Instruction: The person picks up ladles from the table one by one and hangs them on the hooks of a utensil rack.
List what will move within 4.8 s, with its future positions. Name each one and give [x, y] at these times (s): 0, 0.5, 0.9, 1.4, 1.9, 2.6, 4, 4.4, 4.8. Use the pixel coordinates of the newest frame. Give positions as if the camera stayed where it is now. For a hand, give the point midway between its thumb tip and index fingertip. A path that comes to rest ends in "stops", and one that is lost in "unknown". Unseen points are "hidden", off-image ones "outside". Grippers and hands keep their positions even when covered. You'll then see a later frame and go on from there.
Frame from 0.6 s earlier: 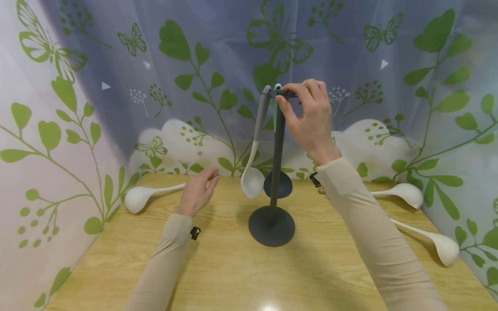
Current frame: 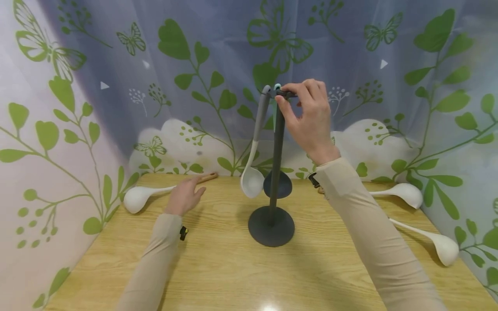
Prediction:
white ladle with wooden handle: [170, 188] [170, 188] [170, 188] [170, 188] [173, 188] [174, 196] [174, 186] [177, 179] [178, 175]
left hand: [207, 181] [190, 181] [184, 183] [175, 182] [170, 187] [173, 195] [173, 187] [177, 182] [178, 179]

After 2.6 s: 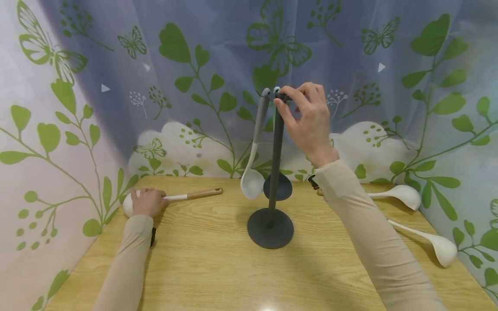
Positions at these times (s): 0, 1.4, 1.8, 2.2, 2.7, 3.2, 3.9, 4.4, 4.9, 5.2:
white ladle with wooden handle: [174, 198] [174, 188] [177, 181] [178, 177] [185, 171] [192, 165] [201, 159] [208, 156] [217, 154] [222, 152]
left hand: [173, 196] [173, 189] [177, 184] [178, 181] [186, 175] [194, 170] [203, 166] [211, 165] [220, 161] [225, 162]

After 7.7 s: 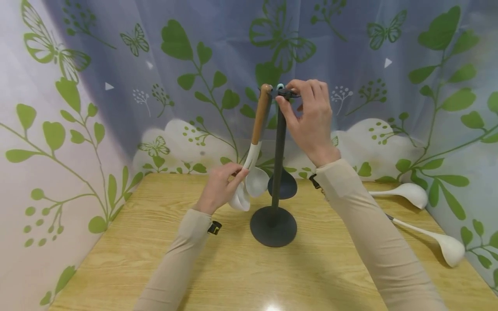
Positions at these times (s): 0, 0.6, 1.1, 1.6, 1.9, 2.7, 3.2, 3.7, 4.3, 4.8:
left hand: [248, 172] [250, 167] [252, 149] [256, 129] [258, 116] [281, 88] [287, 92] stops
right hand: [281, 96] [283, 98] [289, 94] [300, 95] [299, 105] [296, 144] [302, 156] [307, 165] [319, 185] [346, 195]

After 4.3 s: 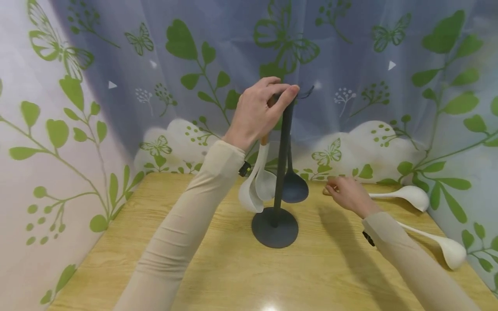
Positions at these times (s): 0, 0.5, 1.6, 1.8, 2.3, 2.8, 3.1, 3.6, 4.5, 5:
white ladle with dark gray handle: [411, 229] [411, 229] [406, 226] [404, 224] [392, 215] [372, 202] [365, 195] [355, 185] [342, 157] [338, 144]
right hand: [321, 186] [348, 197] [387, 219] [387, 216] [377, 207] [362, 195] [353, 187] [344, 177] [334, 151] [330, 140]

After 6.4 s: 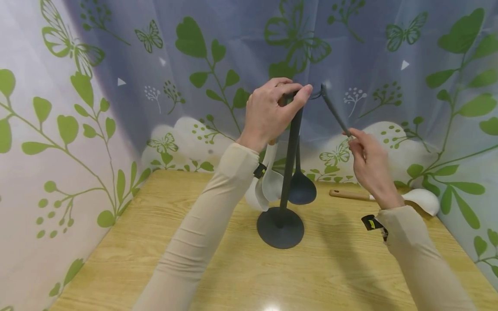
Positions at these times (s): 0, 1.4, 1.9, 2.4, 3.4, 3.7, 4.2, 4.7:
white ladle with dark gray handle: [353, 141] [325, 153] stops
right hand: [344, 136] [318, 152] [315, 151] [315, 153] [342, 169] [345, 175] [356, 188] [374, 193]

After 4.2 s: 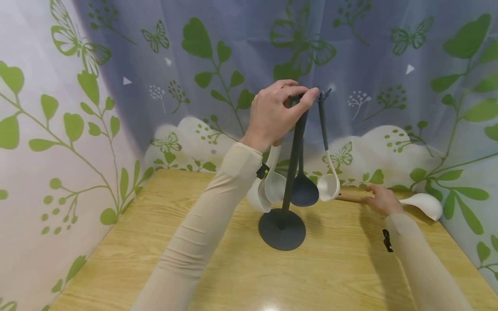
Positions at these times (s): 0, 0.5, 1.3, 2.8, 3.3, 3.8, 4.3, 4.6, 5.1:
white ladle with wooden handle: [391, 201] [391, 201] [384, 202] [388, 195] [380, 184] [377, 172] [366, 164] [369, 158] [363, 159]
left hand: [309, 97] [310, 96] [298, 103] [300, 93] stops
right hand: [358, 191] [377, 196] [382, 206] [380, 194] [372, 184] [363, 173] [352, 166] [353, 161] [344, 164]

